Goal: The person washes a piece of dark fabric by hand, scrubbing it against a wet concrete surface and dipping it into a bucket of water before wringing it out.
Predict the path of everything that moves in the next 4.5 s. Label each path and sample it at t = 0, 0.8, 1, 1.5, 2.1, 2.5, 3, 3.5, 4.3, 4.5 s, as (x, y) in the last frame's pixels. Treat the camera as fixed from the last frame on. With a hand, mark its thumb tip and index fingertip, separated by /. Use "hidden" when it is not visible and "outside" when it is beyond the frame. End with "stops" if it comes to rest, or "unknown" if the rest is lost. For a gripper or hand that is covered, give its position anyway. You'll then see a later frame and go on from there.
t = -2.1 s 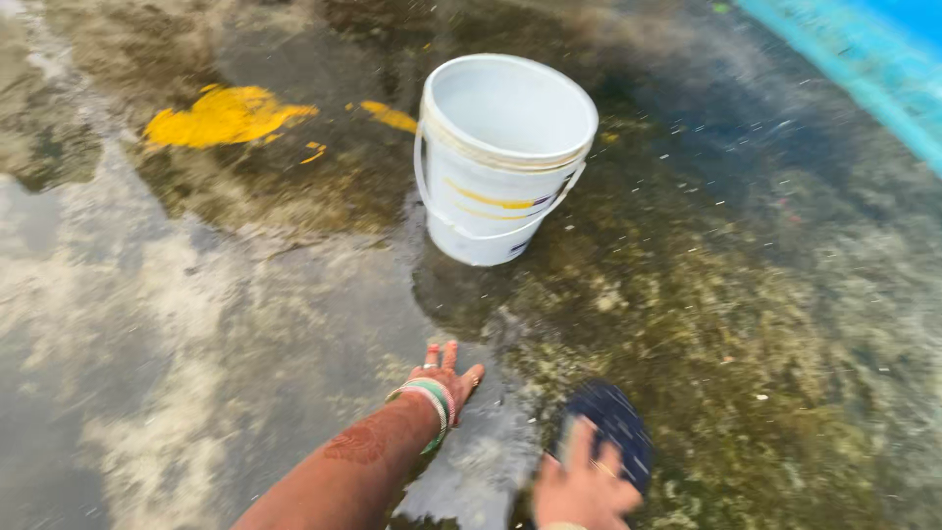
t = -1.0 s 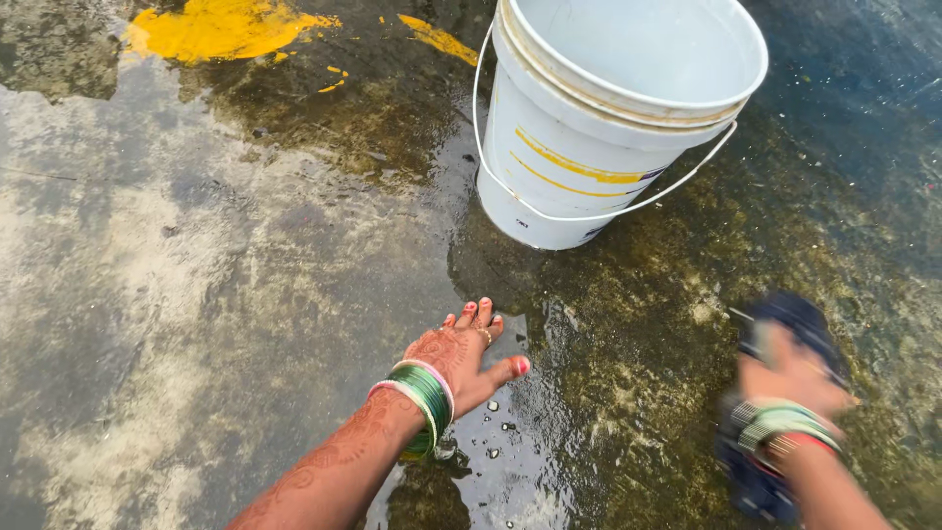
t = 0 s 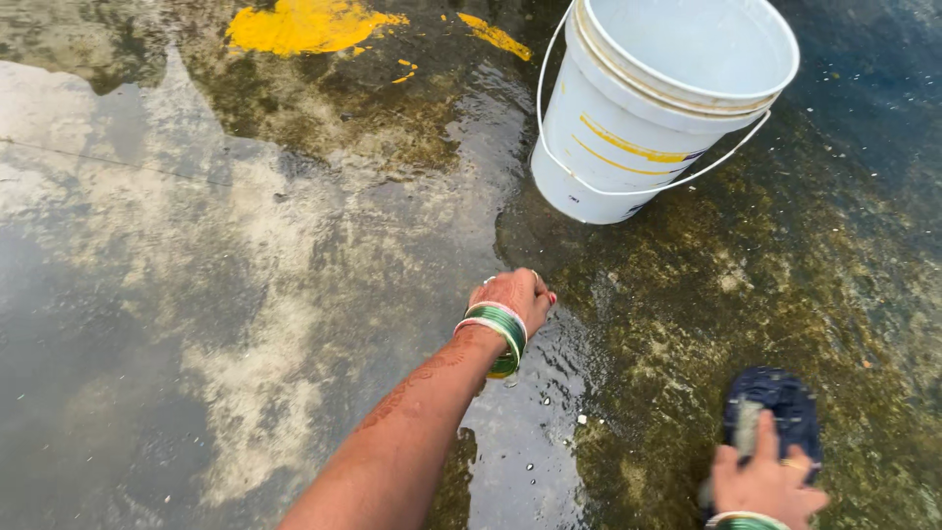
white plastic bucket: (656, 100) (664, 93) (686, 100) (641, 205) (600, 217) (611, 214) (622, 215) (592, 204) (598, 207) (631, 219)
navy dotted and grey cloth: (770, 434) (765, 291) (923, 240) (728, 188) (579, 243) (577, 315) (572, 314) (603, 243) (581, 301) (646, 226)
left hand: (550, 299)/(544, 302) (695, 166)/(656, 162) (685, 194)/(661, 191) (588, 311)/(546, 276) (596, 119)/(573, 129) (594, 169)/(603, 157) (583, 180)/(611, 152) (561, 160)/(564, 137) (564, 168)/(564, 148) (582, 152)/(586, 146)
right hand: (728, 447)/(764, 417) (830, 290)/(833, 257) outside (759, 100)/(722, 99) (688, 186)/(641, 152) (573, 307)/(522, 264) (550, 289)/(551, 286) (643, 213)/(624, 182) (548, 279)/(541, 267) (672, 177)/(648, 162)

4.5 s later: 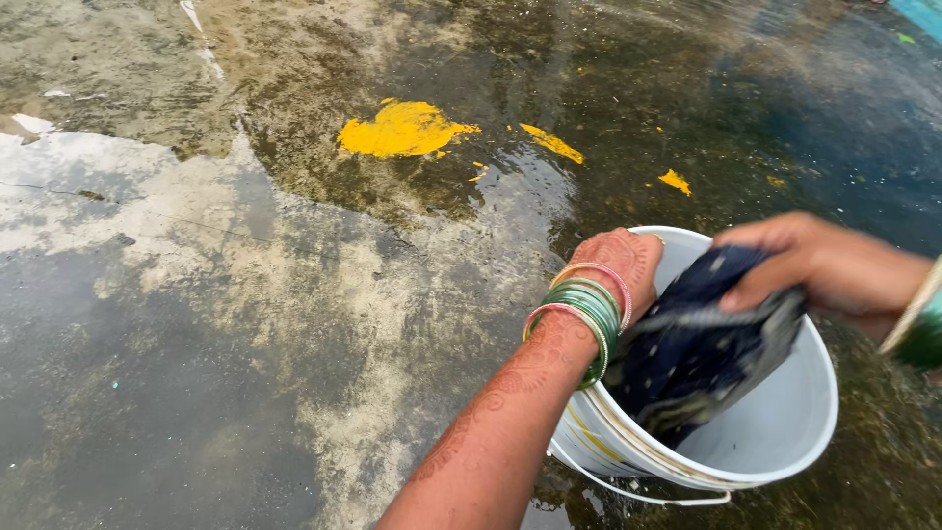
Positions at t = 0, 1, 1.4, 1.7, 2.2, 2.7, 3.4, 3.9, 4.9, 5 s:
white plastic bucket: (695, 368) (685, 347) (716, 362) stops
navy dotted and grey cloth: (706, 346) (622, 405) (758, 245) (857, 130) (682, 233) (744, 273) (667, 281) (695, 296) (715, 293) (713, 292)
left hand: (641, 272)/(644, 264) (651, 291)/(643, 264) (756, 338)/(754, 251) (742, 292)/(731, 262) (691, 194)/(674, 143) (660, 153)/(686, 213) (718, 274)/(710, 281) (734, 287)/(728, 305) (749, 333)/(697, 269) (749, 335)/(694, 271)
right hand: (730, 304)/(706, 284) (632, 383)/(629, 334) (880, 150)/(857, 118) outside (661, 323)/(696, 254) (812, 265)/(784, 202) (714, 235)/(690, 219) (741, 245)/(687, 211) (723, 217)/(720, 245) (723, 220)/(720, 246)

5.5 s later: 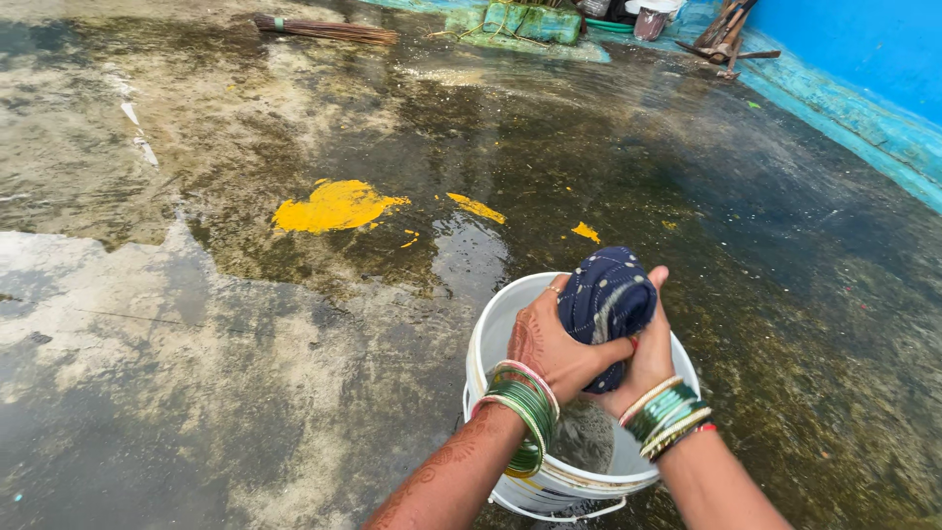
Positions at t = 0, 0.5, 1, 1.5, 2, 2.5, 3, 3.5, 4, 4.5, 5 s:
white plastic bucket: (577, 403) (577, 403) (577, 403) (572, 392) (490, 369) (352, 320) (254, 354) stops
navy dotted and grey cloth: (606, 306) (626, 298) (625, 297) (577, 314) (539, 279) (565, 233) (657, 288) (762, 301) (615, 355) (629, 339) (516, 266)
left hand: (633, 352)/(588, 297) (657, 351)/(577, 289) (659, 344)/(563, 291) (486, 330)/(491, 268) (408, 281)/(426, 244) (269, 217)/(273, 195) (594, 305)/(587, 281) (518, 286)/(493, 269) (547, 329)/(526, 314) (506, 321)/(478, 291) (496, 327)/(470, 296)
right hand: (673, 263)/(583, 279) (654, 315)/(588, 295) (660, 310)/(588, 291) (647, 276)/(560, 294) (601, 224)/(523, 254) (624, 177)/(570, 212) (686, 246)/(696, 228) (788, 265)/(818, 236) (592, 343)/(627, 326) (585, 328)/(628, 312) (496, 300)/(494, 269)

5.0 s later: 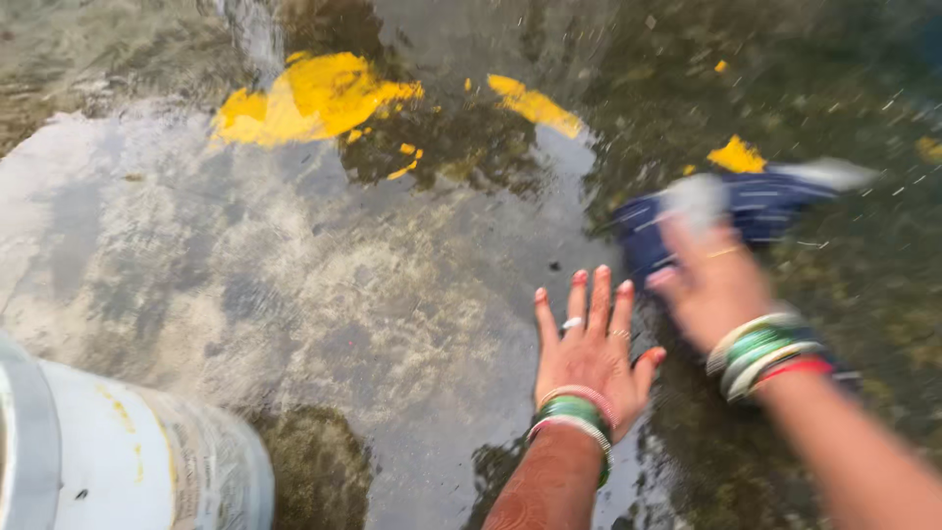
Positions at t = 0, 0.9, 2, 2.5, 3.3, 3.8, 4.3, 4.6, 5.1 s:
navy dotted and grey cloth: (721, 228) outside (849, 406) (731, 279) (608, 254) (628, 439) outside outside (695, 458)
left hand: (654, 353)/(618, 280) (675, 379)/(634, 303) (582, 349)/(558, 284) (563, 380)/(539, 312) (536, 296)/(511, 224) (559, 470)/(565, 399) outside outside (694, 489)/(737, 430)
right hand: (662, 280)/(673, 224) (895, 253)/outside (772, 454)/(851, 430) (633, 263)/(691, 228) (569, 326)/(551, 267) outside/(567, 498) outside outside (753, 485)/(740, 424)

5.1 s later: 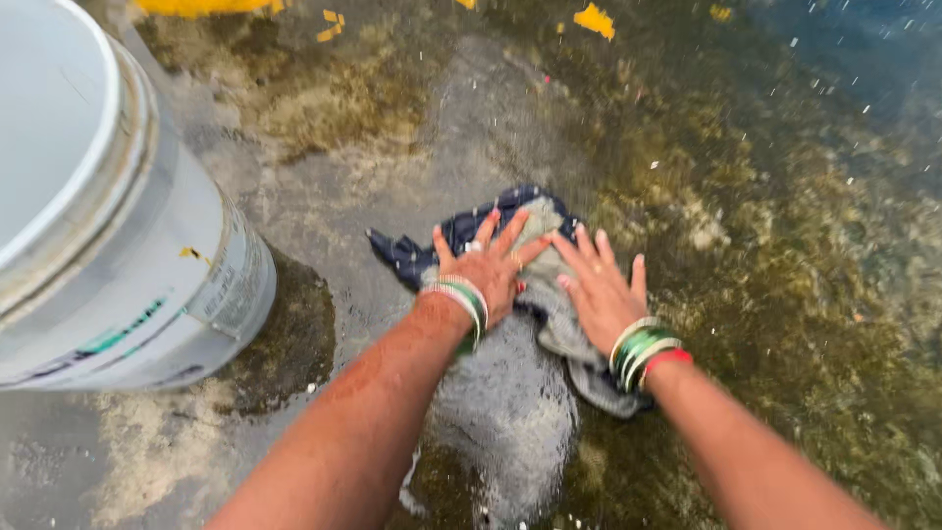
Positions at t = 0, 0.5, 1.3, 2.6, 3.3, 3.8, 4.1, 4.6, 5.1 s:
navy dotted and grey cloth: (523, 265) (584, 277) (599, 372) (568, 352) (598, 244) (587, 323) (539, 450) (599, 260) (603, 260)
left hand: (519, 284)/(549, 236) (576, 307)/(603, 269) (551, 394)/(609, 373) (537, 401)/(585, 365) (578, 250)/(600, 215) (555, 355)/(589, 317) (495, 501)/(548, 464) (568, 272)/(615, 241) (574, 282)/(605, 252)
right hand: (564, 280)/(556, 238) (614, 318)/(620, 271) (615, 457)/(631, 379) (611, 432)/(599, 368) (624, 264)/(620, 223) (615, 389)/(615, 333) outside/(577, 475) (665, 299)/(630, 267) (648, 308)/(630, 268)

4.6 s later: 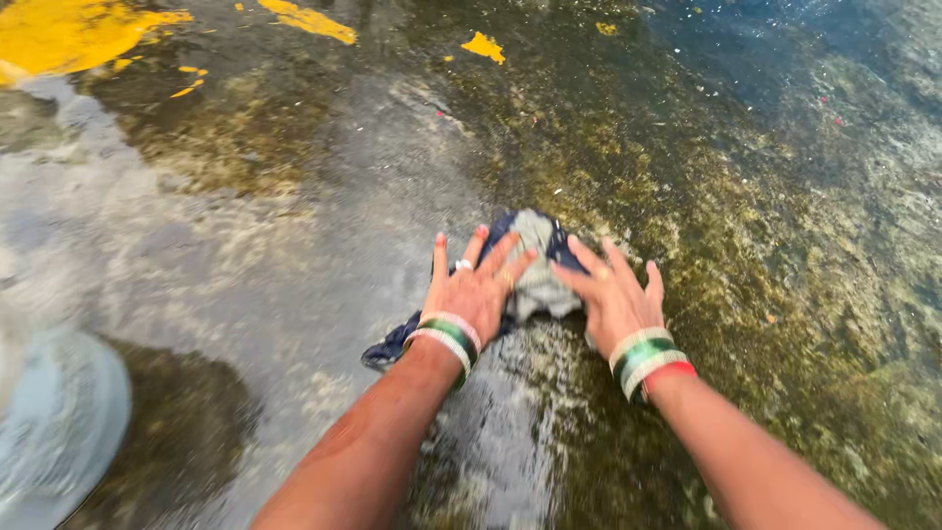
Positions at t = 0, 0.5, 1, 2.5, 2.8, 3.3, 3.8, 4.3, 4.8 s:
navy dotted and grey cloth: (523, 268) (526, 268) (593, 459) (576, 474) (718, 517) (664, 326) (648, 241) (648, 496) (626, 367)
left hand: (493, 289)/(534, 246) (502, 298)/(527, 258) (543, 508)/(592, 469) (548, 518)/(589, 479) (683, 467)/(676, 409) (642, 371)/(660, 309) (634, 263)/(632, 211) (574, 528)/(608, 467) (549, 389)/(505, 330)
right hand: (596, 295)/(556, 269) (582, 311)/(555, 273) outside/(625, 485) outside/(625, 503) (792, 518)/(751, 477) (665, 382)/(673, 330) (651, 277)/(651, 233) outside/(621, 476) (611, 402)/(627, 345)

